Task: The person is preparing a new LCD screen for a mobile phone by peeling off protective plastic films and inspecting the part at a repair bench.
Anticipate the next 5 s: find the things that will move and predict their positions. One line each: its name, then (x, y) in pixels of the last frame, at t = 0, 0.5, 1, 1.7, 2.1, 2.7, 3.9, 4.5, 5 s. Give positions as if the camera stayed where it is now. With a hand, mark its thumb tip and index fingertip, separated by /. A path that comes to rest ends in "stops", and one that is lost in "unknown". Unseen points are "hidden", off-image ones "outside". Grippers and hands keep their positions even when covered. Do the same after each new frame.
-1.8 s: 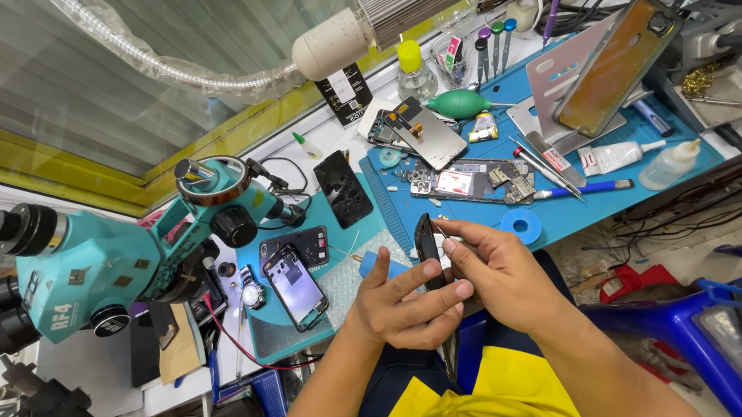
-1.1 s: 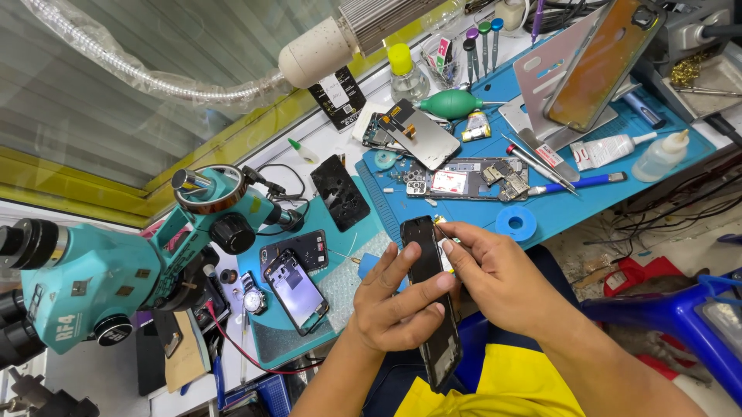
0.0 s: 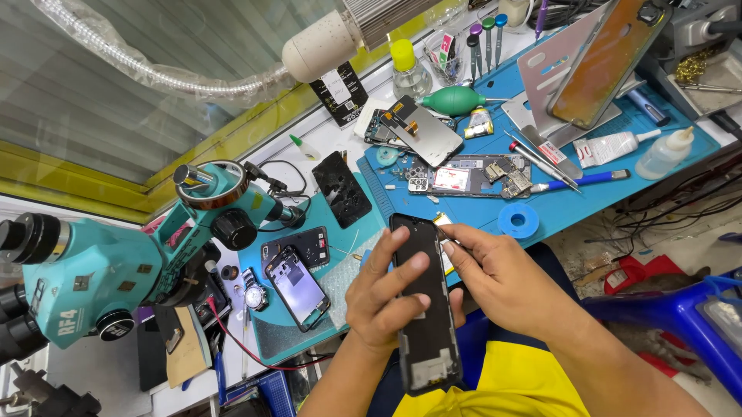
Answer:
black phone frame: (424, 303) (360, 288) (376, 301) (387, 311) (381, 311) (382, 310) (400, 310) (407, 314) (410, 317)
left hand: (457, 300)/(419, 302) (397, 298)/(355, 254) (420, 314)/(367, 282) (386, 317)/(383, 301) (428, 324)/(374, 296) (428, 327)/(376, 290) (443, 322)/(408, 285) (450, 327)/(411, 299) (455, 332)/(415, 298)
right hand: (444, 245)/(421, 246) (458, 241)/(434, 237) (462, 260)/(436, 222) (460, 259)/(436, 245) (453, 257)/(436, 253) (449, 258)/(445, 266) (454, 248)/(430, 225) (455, 248)/(435, 254) (451, 244)/(446, 261)

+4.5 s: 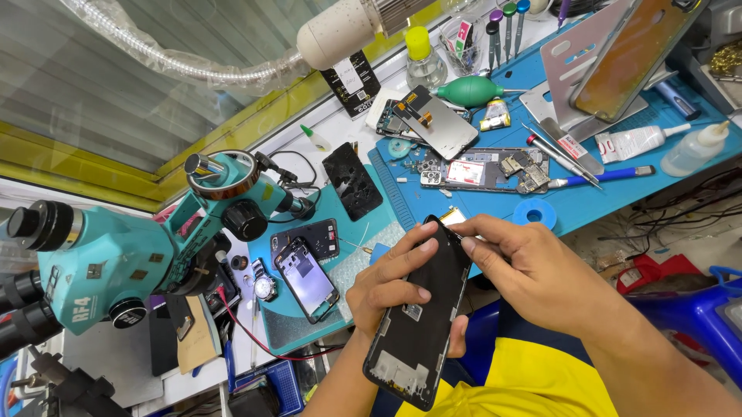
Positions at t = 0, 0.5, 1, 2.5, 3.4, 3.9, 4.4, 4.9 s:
black phone frame: (420, 310) (422, 313) (406, 305) (363, 249) (367, 242) (365, 244) (363, 244) (374, 251)
thin metal scraping tool: (459, 235) (458, 232) (460, 234) (448, 244) (446, 250) (450, 241) (449, 251) (452, 254)
left hand: (464, 325)/(424, 295) (469, 329)/(428, 294) (441, 329)/(412, 280) (371, 274)/(358, 195) (365, 254)/(374, 197) (353, 250)/(371, 192) (358, 252)/(366, 194) (379, 271)/(377, 207)
right hand: (468, 243)/(447, 249) (465, 239)/(459, 257) (465, 243)/(466, 262) (461, 257)/(431, 225) (457, 260)/(430, 243) (462, 253)/(437, 228) (466, 267)/(433, 235) (461, 262)/(440, 257)

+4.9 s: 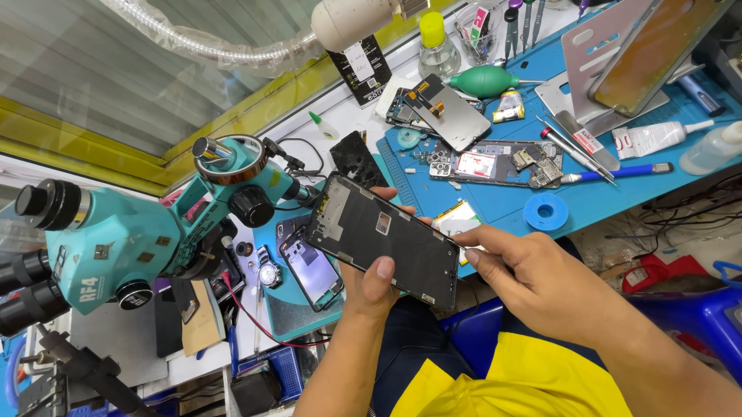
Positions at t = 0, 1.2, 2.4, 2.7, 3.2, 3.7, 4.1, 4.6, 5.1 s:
black phone frame: (384, 241) (370, 238) (373, 230) (372, 232) (375, 234) (387, 236) (391, 238) (395, 241) (408, 239)
thin metal scraping tool: (463, 247) (452, 250) (447, 241) (449, 246) (453, 246) (451, 242) (453, 242) (451, 241) (462, 229)
left hand: (389, 261)/(387, 197) (372, 248)/(371, 195) (356, 230)/(389, 177) (362, 234)/(387, 178) (367, 238)/(389, 180) (381, 238)/(400, 185) (390, 239)/(405, 188) (394, 244)/(409, 192) (404, 234)/(415, 191)
right hand: (471, 255)/(450, 250) (466, 265)/(433, 233) (465, 255)/(430, 227) (466, 258)/(431, 231) (466, 257)/(431, 233) (459, 250)/(436, 251) (460, 248)/(444, 253) (458, 246)/(436, 247) (471, 235)/(454, 229)

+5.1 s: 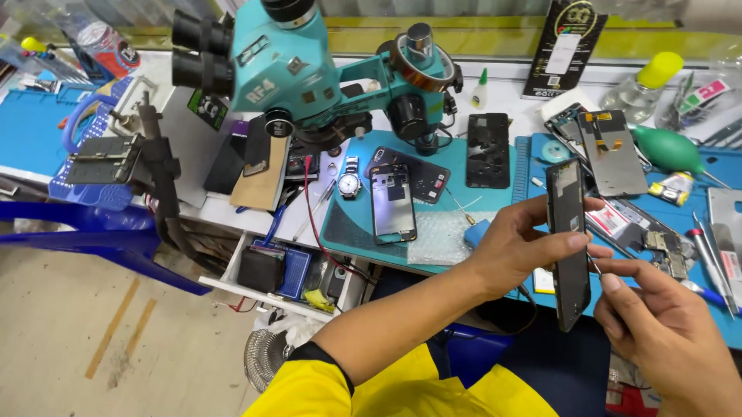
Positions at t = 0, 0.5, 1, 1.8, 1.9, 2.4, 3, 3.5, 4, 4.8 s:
black phone frame: (568, 243) (554, 242) (555, 247) (561, 257) (557, 246) (559, 261) (553, 258) (547, 259) (556, 259) (558, 262)
thin metal scraping tool: (596, 265) (582, 268) (578, 265) (580, 257) (593, 252) (639, 252) (651, 266) (668, 267) (613, 270) (582, 268)
left hand: (584, 237)/(602, 206) (567, 238)/(583, 209) (567, 241)/(582, 219) (572, 253)/(595, 230) (561, 235)/(590, 211) (562, 238)/(599, 227) (555, 230)/(594, 227) (542, 228)/(585, 222) (558, 245)/(586, 207) (571, 258)/(586, 210)
right hand: (607, 276)/(582, 260) (591, 278)/(567, 254) (592, 276)/(561, 269) (592, 269)/(566, 285) (611, 264)/(580, 275) (648, 263)/(649, 233) (653, 293)/(627, 239) (668, 286)/(644, 224) (630, 288)/(597, 262) (591, 285)/(563, 252)

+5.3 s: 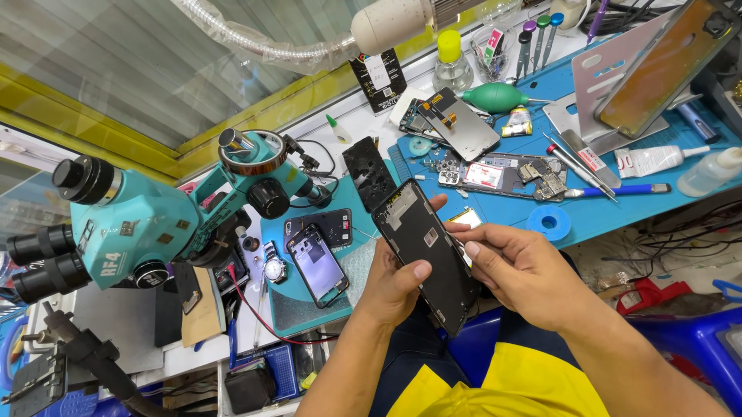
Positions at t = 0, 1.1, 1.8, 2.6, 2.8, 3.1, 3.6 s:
thin metal scraping tool: (459, 241) (459, 211) (448, 229) (451, 230) (450, 229) (451, 229) (456, 225)
left hand: (427, 267)/(439, 197) (418, 249)/(446, 199) (419, 254)/(438, 203) (429, 257)/(443, 197) (428, 258)/(442, 197) (430, 261)/(451, 201) (437, 259)/(463, 213)
right hand: (467, 241)/(442, 240) (461, 219)/(452, 213) (463, 238)/(439, 224) (460, 233)/(434, 236) (461, 233)/(436, 241) (461, 229)/(437, 243) (464, 225)/(456, 258)

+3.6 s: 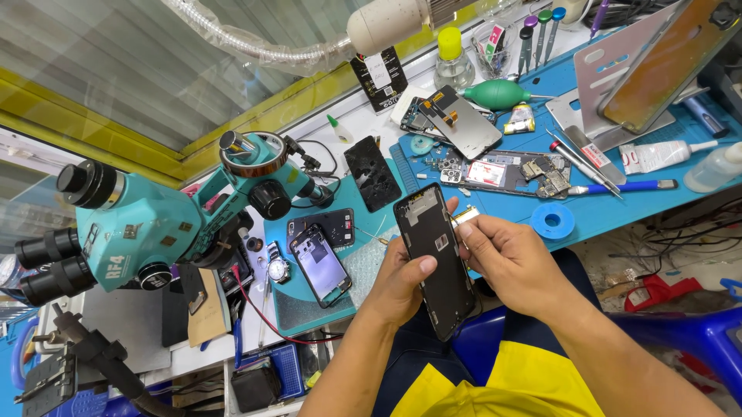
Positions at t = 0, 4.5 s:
left hand: (437, 258)/(464, 212) (417, 250)/(430, 201)
right hand: (465, 223)/(457, 257) (474, 224)/(450, 199)

